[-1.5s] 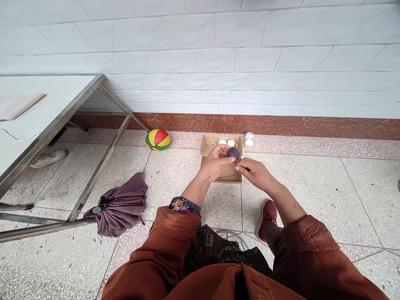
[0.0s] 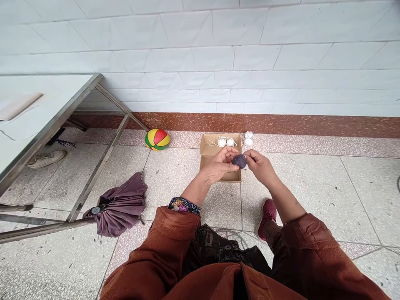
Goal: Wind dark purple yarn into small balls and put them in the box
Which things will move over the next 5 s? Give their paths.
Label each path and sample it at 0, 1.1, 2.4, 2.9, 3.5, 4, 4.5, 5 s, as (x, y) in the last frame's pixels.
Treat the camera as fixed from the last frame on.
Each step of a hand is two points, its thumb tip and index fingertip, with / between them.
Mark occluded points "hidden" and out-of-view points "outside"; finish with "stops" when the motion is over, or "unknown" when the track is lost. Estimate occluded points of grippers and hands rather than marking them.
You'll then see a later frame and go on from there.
dark purple yarn ball: (239, 161) (238, 161) (226, 151) (218, 149) (246, 171) (225, 149) (236, 161) (243, 165)
left hand: (239, 169)/(236, 154) (237, 168)/(239, 153) (225, 152)/(225, 147) (222, 152)/(216, 147) (245, 179)/(248, 160) (227, 152)/(223, 144) (240, 167)/(237, 158) (241, 169)/(246, 155)
right hand: (243, 157)/(242, 161) (255, 154)/(250, 153) (260, 161)/(252, 156) (245, 179)/(238, 182) (263, 154)/(256, 144) (241, 171)/(231, 161) unknown

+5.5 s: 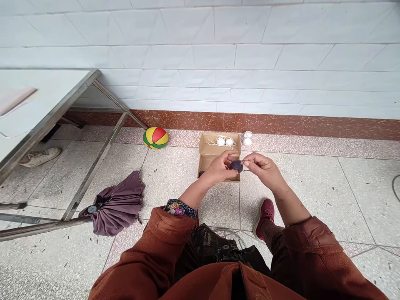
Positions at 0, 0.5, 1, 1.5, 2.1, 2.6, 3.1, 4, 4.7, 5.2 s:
dark purple yarn ball: (236, 167) (230, 156) (236, 161) (243, 173) (237, 168) (215, 163) (216, 160) (231, 172) (223, 182) (222, 190)
left hand: (238, 173)/(239, 153) (233, 161)/(232, 152) (237, 167)/(240, 153) (240, 178)/(245, 153) (235, 172)/(239, 151) (217, 168)/(219, 153) (218, 163)/(219, 156) (236, 177)/(233, 166) (220, 190)/(219, 168) (223, 198)/(219, 175)
right hand: (243, 163)/(242, 165) (237, 169)/(236, 172) (242, 160)/(243, 165) (243, 159)/(242, 164) (238, 156)/(238, 160) (218, 164)/(218, 167) (223, 171)/(223, 176) (237, 181)/(237, 185) (221, 182)/(223, 185) (224, 184)/(225, 187)

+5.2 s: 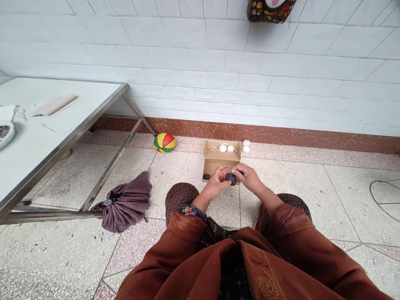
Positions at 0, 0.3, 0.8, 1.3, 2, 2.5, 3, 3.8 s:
dark purple yarn ball: (231, 178) (228, 176) (241, 180) (238, 155) (243, 149) (250, 147) (233, 167) hidden
left hand: (233, 182)/(228, 167) (230, 179)/(224, 167) (242, 185)/(237, 166) (244, 161)/(238, 145) (248, 154)/(241, 139) (234, 154)/(235, 147) (224, 172)/(224, 172) unknown
right hand: (233, 172)/(233, 176) (232, 189)/(232, 194) (244, 171)/(242, 174) (245, 161)/(242, 164) (248, 158)/(245, 160) (235, 159)/(232, 160) (229, 190)/(229, 191) (234, 182)/(233, 187)

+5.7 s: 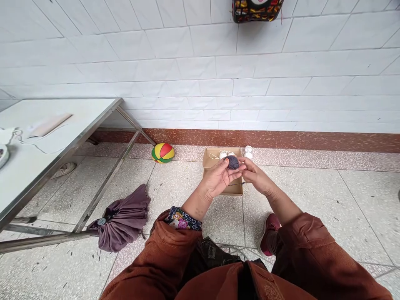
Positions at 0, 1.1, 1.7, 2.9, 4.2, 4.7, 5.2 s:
dark purple yarn ball: (232, 163) (231, 163) (238, 170) (234, 169) (225, 168) (231, 168) (239, 185)
left hand: (229, 159)/(235, 158) (238, 168)/(236, 157) (243, 175)/(241, 162) (235, 173)/(233, 166) (229, 175)/(226, 165) (233, 176)/(232, 163) (240, 195)/(243, 172)
right hand: (238, 170)/(233, 160) (244, 171)/(242, 174) (249, 171)/(245, 172) (240, 168)/(240, 171) (237, 188)/(233, 190) (234, 186)/(232, 188) (249, 167)/(245, 171)

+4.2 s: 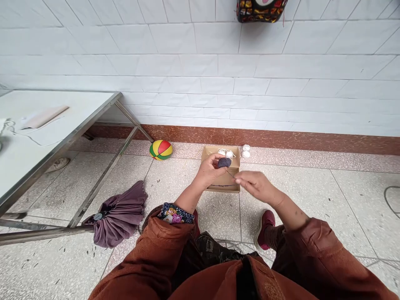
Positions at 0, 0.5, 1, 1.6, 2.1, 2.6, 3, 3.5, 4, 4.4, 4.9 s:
dark purple yarn ball: (224, 163) (231, 162) (238, 178) (231, 167) (230, 160) (239, 169) (229, 160) (235, 161) (240, 173) (233, 160) (241, 171)
left hand: (228, 169)/(225, 160) (233, 169)/(232, 158) (239, 188)/(243, 167) (236, 176)/(234, 161) (234, 168)/(230, 157) (241, 177)/(239, 160) (233, 166)/(229, 157) (236, 167)/(235, 156) (241, 180)/(242, 162) (235, 167)/(233, 159) (241, 179)/(241, 164)
right hand: (236, 181)/(232, 184) (233, 181)/(230, 183) (248, 161)/(244, 165) (235, 164)/(234, 168) (234, 174)/(235, 178) (239, 162)/(240, 166) (236, 173)/(234, 178) (238, 165)/(238, 169) (243, 162)/(242, 164) (237, 171)/(238, 175) (242, 160)/(244, 165)

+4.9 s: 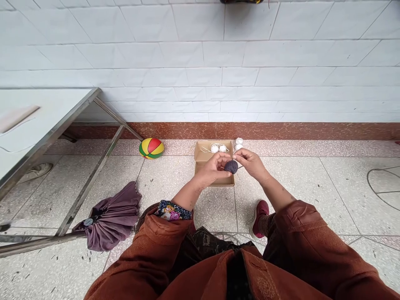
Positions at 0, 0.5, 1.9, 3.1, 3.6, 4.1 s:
dark purple yarn ball: (231, 167) (224, 159) (222, 156) (227, 163) (221, 160) (218, 154)
left hand: (232, 175)/(231, 159) (227, 166)/(226, 156) (226, 161)/(224, 153) (227, 167)/(226, 160) (225, 167)/(221, 158) (220, 158)/(216, 152)
right hand: (233, 155)/(235, 160) (227, 165)/(226, 168) (227, 162)/(227, 164) (229, 155)/(228, 159) (226, 164)/(226, 167) (219, 171)/(220, 176)

